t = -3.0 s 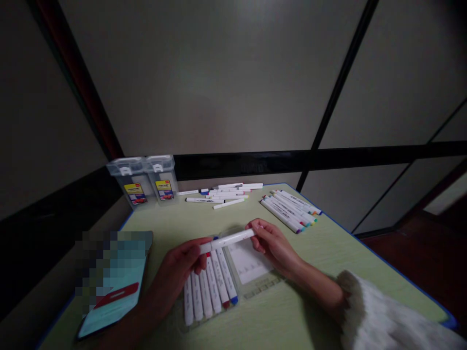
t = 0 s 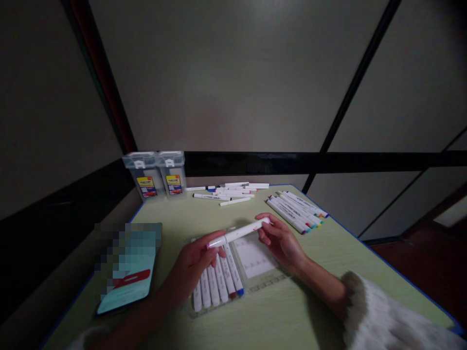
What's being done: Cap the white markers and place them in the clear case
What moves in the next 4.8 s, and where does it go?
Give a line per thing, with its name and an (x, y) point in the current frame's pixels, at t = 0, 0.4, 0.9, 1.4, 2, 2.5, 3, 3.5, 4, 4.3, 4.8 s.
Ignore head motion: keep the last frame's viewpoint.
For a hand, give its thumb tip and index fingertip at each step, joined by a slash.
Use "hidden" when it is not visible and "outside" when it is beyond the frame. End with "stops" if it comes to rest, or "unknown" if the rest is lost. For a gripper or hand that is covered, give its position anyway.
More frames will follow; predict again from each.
left hand: (217, 249)/(225, 234) (217, 251)/(223, 237) (216, 247)/(223, 239) (215, 242)/(216, 253) (209, 236)/(211, 268) (210, 238)/(206, 270) (213, 242)/(215, 256) (217, 245)/(220, 254) (216, 248)/(221, 243) (216, 244)/(220, 243) (215, 242)/(218, 249)
right hand: (262, 223)/(259, 219) (261, 222)/(258, 223) (261, 222)/(263, 230) (259, 223)/(261, 232) (259, 225)/(256, 224) (258, 224)/(257, 225) (259, 223)/(256, 226) (258, 224)/(256, 224) (257, 226)/(255, 225) (257, 225)/(255, 225) (256, 223)/(256, 230)

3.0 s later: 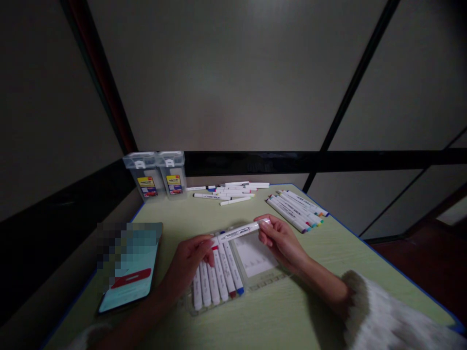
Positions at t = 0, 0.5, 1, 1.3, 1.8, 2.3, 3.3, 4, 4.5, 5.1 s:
white marker with pink end: (237, 232) (235, 234) (234, 236) (236, 235) (237, 234) (236, 239) (240, 239) (238, 241) (233, 243) (235, 237)
left hand: (213, 241)/(215, 255) (217, 244)/(220, 253) (216, 247)/(221, 242) (216, 243)/(220, 242) (215, 241)/(218, 248) (212, 241)/(211, 269) (217, 244)/(219, 258) (214, 242)/(206, 268) (211, 238)/(207, 268) (211, 240)/(208, 263)
right hand: (259, 222)/(256, 225) (258, 223)/(256, 223) (257, 225)/(255, 224) (257, 224)/(255, 224) (256, 222)/(256, 229) (258, 221)/(266, 237) (260, 220)/(265, 242) (257, 222)/(265, 242) (255, 226)/(260, 236) (257, 225)/(254, 226)

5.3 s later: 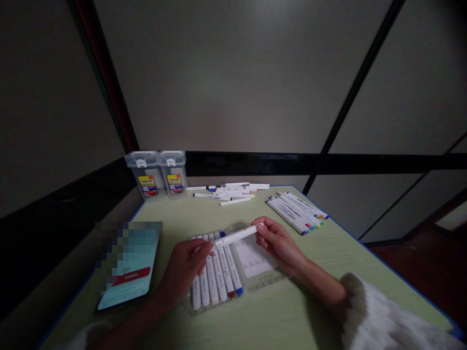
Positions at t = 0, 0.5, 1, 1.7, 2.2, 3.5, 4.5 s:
white marker with pink end: (235, 237) (227, 243) (230, 252) (231, 249) (229, 242) (229, 247) (245, 254)
left hand: (211, 242)/(206, 266) (215, 252)/(220, 245) (227, 263)/(227, 250) (219, 260)/(225, 248) (214, 251)/(220, 244) (215, 246)/(215, 245) (232, 293)/(247, 271)
right hand: (257, 225)/(255, 228) (257, 225)/(256, 232) (258, 223)/(262, 238) (258, 223)/(263, 241) (257, 225)/(259, 239) (244, 255)/(241, 256) (242, 254)/(241, 244)

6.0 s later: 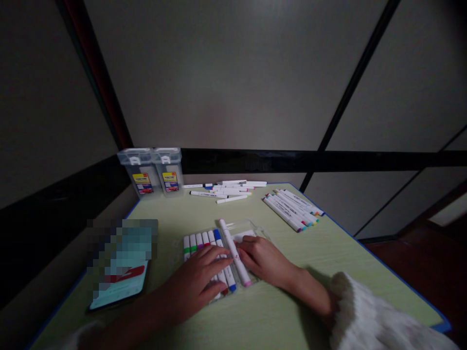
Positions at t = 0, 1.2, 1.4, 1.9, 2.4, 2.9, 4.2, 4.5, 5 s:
white marker with pink end: (235, 253) (229, 262) (230, 263) (231, 256) (234, 241) (239, 247) (292, 206) (291, 207) (286, 208)
clear plastic case holding markers: (228, 262) (223, 272) stops
left hand: (226, 286)/(242, 262) (223, 276)/(229, 282) (224, 276)/(231, 282) (211, 258)/(222, 252) (210, 250)/(218, 242) (217, 265)/(226, 255) (217, 265)/(226, 265) (217, 265)/(226, 266) (217, 267)/(225, 269)
right hand: (239, 252)/(237, 259) (232, 279)/(240, 273) (233, 277)/(238, 275) (238, 265)/(238, 268) (241, 238)/(245, 241) (236, 259)/(231, 253) (291, 211)/(290, 209) (290, 211)/(290, 209) (282, 205)/(278, 204)

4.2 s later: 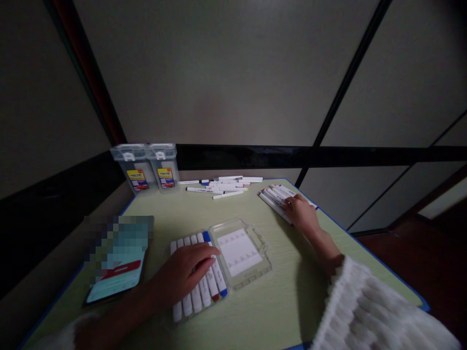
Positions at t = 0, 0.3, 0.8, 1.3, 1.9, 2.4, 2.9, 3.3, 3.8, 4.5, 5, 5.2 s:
white marker with lime green end: (228, 194) (228, 194) (228, 194) (228, 194) (227, 196) (229, 200) (235, 204) (238, 207) (226, 220) (220, 228) stops
left hand: (211, 258)/(221, 258) (212, 259)/(221, 259) (212, 260)/(220, 262) (213, 260)/(221, 267) (215, 261)/(221, 268) (216, 264)/(220, 274) (215, 266)/(215, 279) (213, 261)/(207, 277) (205, 231)/(207, 229) (203, 229)/(212, 230) stops
right hand: (285, 205)/(285, 204) (284, 205)/(285, 204) (277, 200)/(273, 199) (247, 203)/(243, 198) (242, 201)/(237, 194) (243, 202)/(241, 202) (250, 209)/(248, 209) (251, 212)/(255, 212) (245, 220)/(248, 219) (239, 230)/(243, 223) (252, 204)/(255, 226) (250, 208)/(258, 232)

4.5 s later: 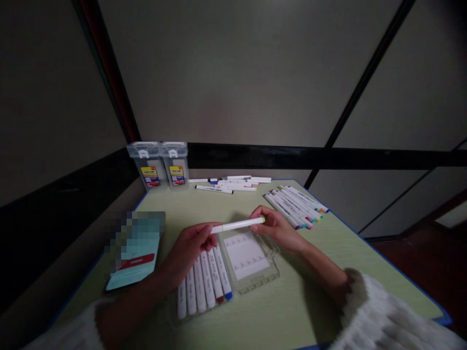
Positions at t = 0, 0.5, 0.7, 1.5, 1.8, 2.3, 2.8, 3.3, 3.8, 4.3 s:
left hand: (215, 225)/(223, 227) (212, 224)/(221, 224) (214, 225)/(222, 224) (216, 227)/(225, 225) (219, 231)/(227, 224) (219, 233)/(225, 220) (216, 229)/(225, 223) (216, 229)/(216, 250) stops
right hand: (251, 228)/(254, 222) (264, 204)/(266, 226) (261, 207)/(269, 232) (259, 207)/(266, 229) (259, 209)/(261, 224) (258, 211)/(260, 222) (257, 210)/(259, 223) (256, 211)/(258, 223) (257, 213)/(258, 219) (255, 216)/(253, 215)

